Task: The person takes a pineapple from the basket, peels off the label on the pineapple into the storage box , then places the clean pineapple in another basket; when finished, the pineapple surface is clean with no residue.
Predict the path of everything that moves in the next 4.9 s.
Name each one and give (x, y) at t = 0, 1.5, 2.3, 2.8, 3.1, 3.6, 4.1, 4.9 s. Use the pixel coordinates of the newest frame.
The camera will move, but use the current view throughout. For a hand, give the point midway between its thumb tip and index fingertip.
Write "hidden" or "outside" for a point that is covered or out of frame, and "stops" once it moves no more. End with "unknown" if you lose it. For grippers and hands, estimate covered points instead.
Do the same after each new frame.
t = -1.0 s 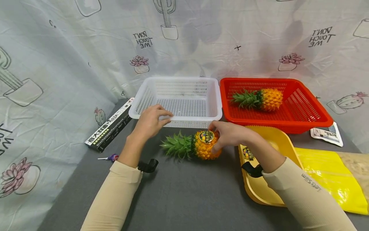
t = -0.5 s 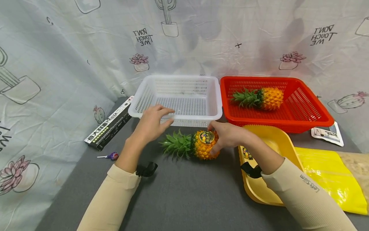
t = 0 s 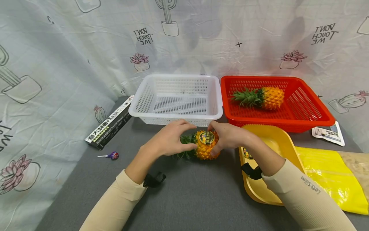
round black and yellow label: (206, 137) (207, 141) (211, 138) (229, 139) (239, 140) (259, 144) (267, 148) (267, 153)
left hand: (195, 137) (199, 145) stops
right hand: (208, 143) (208, 138) (211, 132) (229, 132) (240, 134) (261, 137) (267, 142) (267, 148)

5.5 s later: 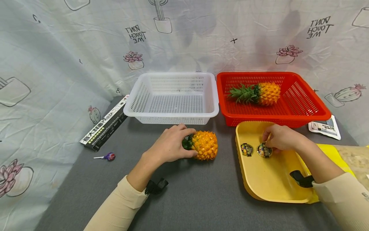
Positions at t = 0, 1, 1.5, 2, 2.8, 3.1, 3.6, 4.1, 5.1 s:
small pineapple with green crown: (202, 145) (202, 145) (201, 144) (200, 144) (198, 144) (197, 144) (190, 146) (193, 147) (216, 132)
left hand: (195, 144) (195, 144) (195, 144) (194, 144) (194, 144) (193, 143) (181, 119) (174, 117) (175, 117)
right hand: (265, 145) (234, 133) (209, 135) (201, 143) (199, 146) (199, 145) (198, 145) (201, 148) (226, 132)

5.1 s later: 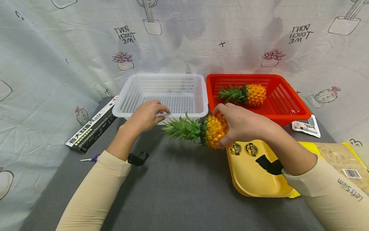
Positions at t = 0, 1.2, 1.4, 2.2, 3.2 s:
small pineapple with green crown: (205, 131) (240, 102) (245, 98) (250, 99) (249, 107)
right hand: (214, 131) (248, 101) (255, 96) (261, 100) (260, 105)

